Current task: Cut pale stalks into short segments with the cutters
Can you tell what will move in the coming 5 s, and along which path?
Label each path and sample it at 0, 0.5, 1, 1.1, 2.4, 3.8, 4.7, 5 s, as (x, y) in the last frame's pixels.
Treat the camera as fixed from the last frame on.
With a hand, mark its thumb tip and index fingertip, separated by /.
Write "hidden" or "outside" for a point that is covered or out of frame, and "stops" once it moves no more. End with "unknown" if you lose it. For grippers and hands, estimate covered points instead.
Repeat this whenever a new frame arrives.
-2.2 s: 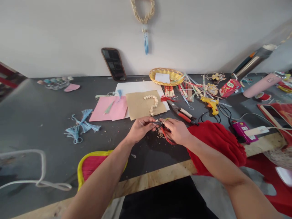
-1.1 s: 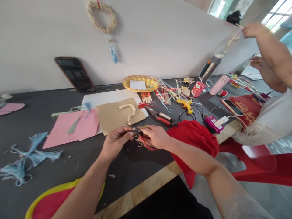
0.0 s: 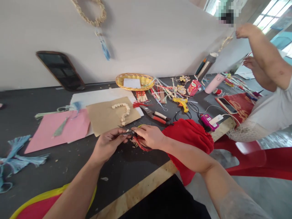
cutters with red and yellow-green handles: (136, 136) (136, 138) (136, 136) (136, 137) (136, 141) (155, 117) (165, 110) (164, 110)
short pale stalk piece: (127, 131) (127, 132) (127, 131) (127, 131) (126, 135) (120, 127) stops
left hand: (131, 135)/(129, 135) (129, 136)/(128, 136) (129, 135)/(128, 134) (129, 136)/(128, 135) (128, 139)/(127, 139) (121, 129)/(122, 132) stops
right hand: (134, 140)/(131, 130) (134, 142)/(130, 131) (133, 141)/(131, 130) (133, 141)/(130, 130) (133, 143)/(131, 133) (152, 118)/(153, 106) (165, 111)/(165, 106) (165, 110)/(165, 106)

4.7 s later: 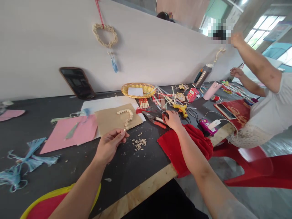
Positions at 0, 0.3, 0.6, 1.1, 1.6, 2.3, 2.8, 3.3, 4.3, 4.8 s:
right hand: (165, 117)/(165, 112) (165, 115)/(165, 112) (165, 115)/(165, 112) (159, 116)/(157, 113) (157, 117)/(154, 115) (157, 117)/(154, 116) (157, 117)/(153, 116) (156, 117)/(153, 117) (148, 123)/(143, 123) (147, 124)/(144, 123)

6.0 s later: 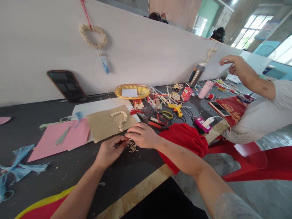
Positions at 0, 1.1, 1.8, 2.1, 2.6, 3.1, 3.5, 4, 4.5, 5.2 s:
left hand: (129, 141)/(129, 140) (129, 140)/(129, 139) (129, 140)/(129, 140) (129, 140)/(129, 139) (123, 136)/(124, 137) stops
right hand: (130, 139)/(125, 136) (129, 140)/(130, 138) (129, 140)/(131, 138) (129, 140)/(130, 138) (142, 131)/(144, 129) (149, 126)/(148, 123) (148, 125)/(146, 122) (145, 123)/(142, 123) (151, 124)/(143, 125) (150, 126)/(148, 131)

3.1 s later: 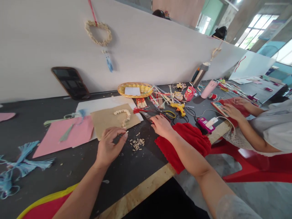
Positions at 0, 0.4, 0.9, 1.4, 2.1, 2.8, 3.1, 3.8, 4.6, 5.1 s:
right hand: (152, 125)/(151, 122) (151, 124)/(149, 121) (148, 122)/(145, 122) (154, 123)/(146, 124) (153, 125)/(151, 129) (160, 115)/(155, 115) (155, 120)/(153, 120) (153, 125)/(154, 125) stops

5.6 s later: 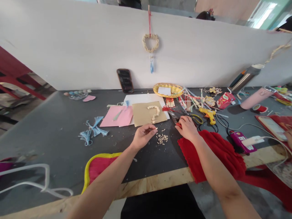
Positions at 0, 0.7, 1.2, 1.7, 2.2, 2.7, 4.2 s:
right hand: (176, 126)/(178, 124) (176, 126)/(178, 124) (177, 126)/(178, 125) (176, 126)/(178, 125) (176, 126)/(178, 125) (176, 126)/(178, 124) (192, 117)/(190, 116)

